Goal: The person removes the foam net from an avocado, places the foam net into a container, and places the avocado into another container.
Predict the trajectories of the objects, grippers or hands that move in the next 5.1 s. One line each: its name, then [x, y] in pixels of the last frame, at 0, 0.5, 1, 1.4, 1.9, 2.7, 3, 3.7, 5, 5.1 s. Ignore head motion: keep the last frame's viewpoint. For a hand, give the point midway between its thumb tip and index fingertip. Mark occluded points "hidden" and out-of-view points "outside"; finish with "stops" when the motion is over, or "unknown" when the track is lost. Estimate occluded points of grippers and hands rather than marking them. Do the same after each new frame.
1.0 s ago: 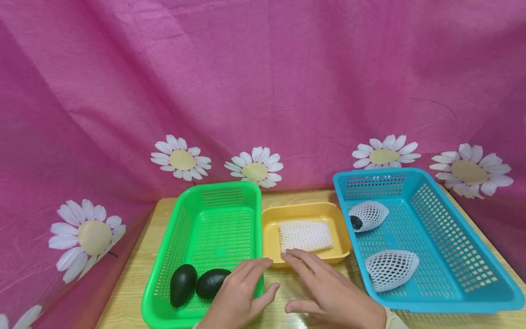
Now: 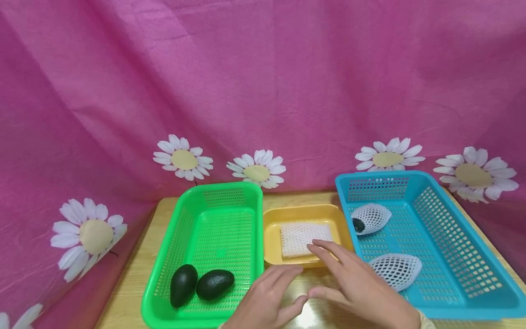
left hand: [306, 278] [313, 283] [318, 289] [326, 295] [330, 299] [329, 297] [327, 296] stops
right hand: [310, 264] [322, 259] [344, 253] [363, 249] [375, 253] [387, 268] [386, 268] [381, 271] [383, 268] [383, 267]

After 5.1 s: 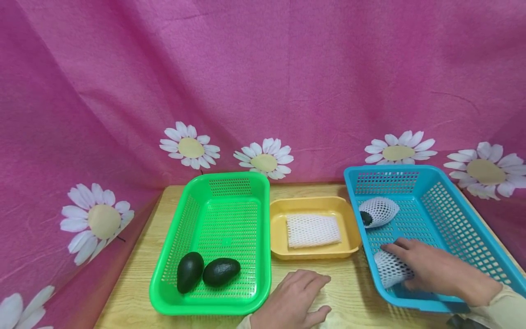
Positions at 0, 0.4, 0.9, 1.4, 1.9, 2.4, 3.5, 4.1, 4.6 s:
dark green avocado: [399, 268] [401, 260] [404, 257] [395, 256] [361, 279] [335, 299] [326, 312] stops
white foam net sleeve: [398, 268] [401, 260] [404, 257] [395, 256] [361, 279] [335, 299] [329, 312] stops
left hand: [330, 287] [330, 287] [328, 290] [328, 294] [319, 288] [308, 287] [319, 311] [312, 314] [308, 310]
right hand: [389, 261] [394, 256] [396, 250] [391, 251] [355, 271] [328, 291] [323, 307] stops

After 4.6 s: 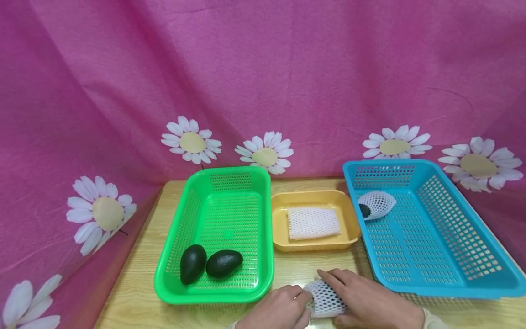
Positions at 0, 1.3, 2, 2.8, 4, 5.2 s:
dark green avocado: [324, 299] [317, 299] [317, 300] [315, 298] stops
white foam net sleeve: [327, 299] [325, 300] [327, 301] [327, 297] [326, 295] [331, 279]
right hand: [325, 293] [326, 296] [328, 293] [340, 297] [334, 291] [341, 263]

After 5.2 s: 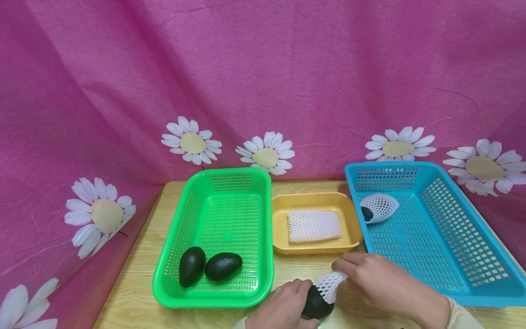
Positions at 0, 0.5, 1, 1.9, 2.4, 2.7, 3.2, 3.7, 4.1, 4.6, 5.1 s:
white foam net sleeve: [331, 284] [330, 266] [325, 242] [310, 215] [310, 211] [309, 208] [307, 205] [309, 217] stops
right hand: [342, 268] [338, 256] [333, 235] [319, 205] [314, 202] [312, 201] [310, 200] [301, 217] [300, 224] [301, 220] [305, 218]

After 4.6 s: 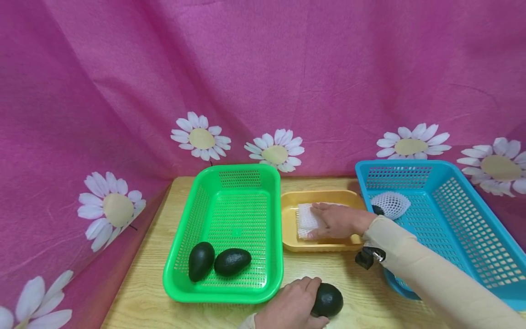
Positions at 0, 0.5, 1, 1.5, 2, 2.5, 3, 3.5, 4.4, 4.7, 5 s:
dark green avocado: [322, 300] [322, 299] [321, 299] [322, 301] [322, 302] [322, 301] [323, 301] [321, 298] [315, 289] [305, 279] [294, 265]
left hand: [325, 295] [325, 295] [325, 294] [328, 293] [330, 295] [329, 295] [330, 293] [328, 290] [320, 281] [311, 273] [299, 258]
right hand: [310, 218] [314, 216] [318, 221] [326, 240] [326, 259] [323, 279] [320, 290] [317, 288] [316, 279] [313, 269] [307, 262]

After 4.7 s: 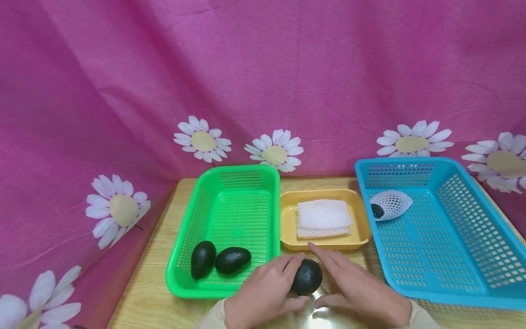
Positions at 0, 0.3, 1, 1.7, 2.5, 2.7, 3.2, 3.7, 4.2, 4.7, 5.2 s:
dark green avocado: [302, 277] [290, 263] [265, 242] [251, 228] [236, 228] [235, 229] [237, 231] [235, 233] stops
left hand: [308, 271] [295, 256] [277, 238] [262, 226] [247, 226] [247, 230] [248, 230] [245, 226] [247, 220] [262, 218] [283, 226]
right hand: [311, 268] [304, 260] [288, 247] [281, 241] [276, 234] [276, 234] [279, 234] [287, 233] [307, 226] [333, 226] [350, 214]

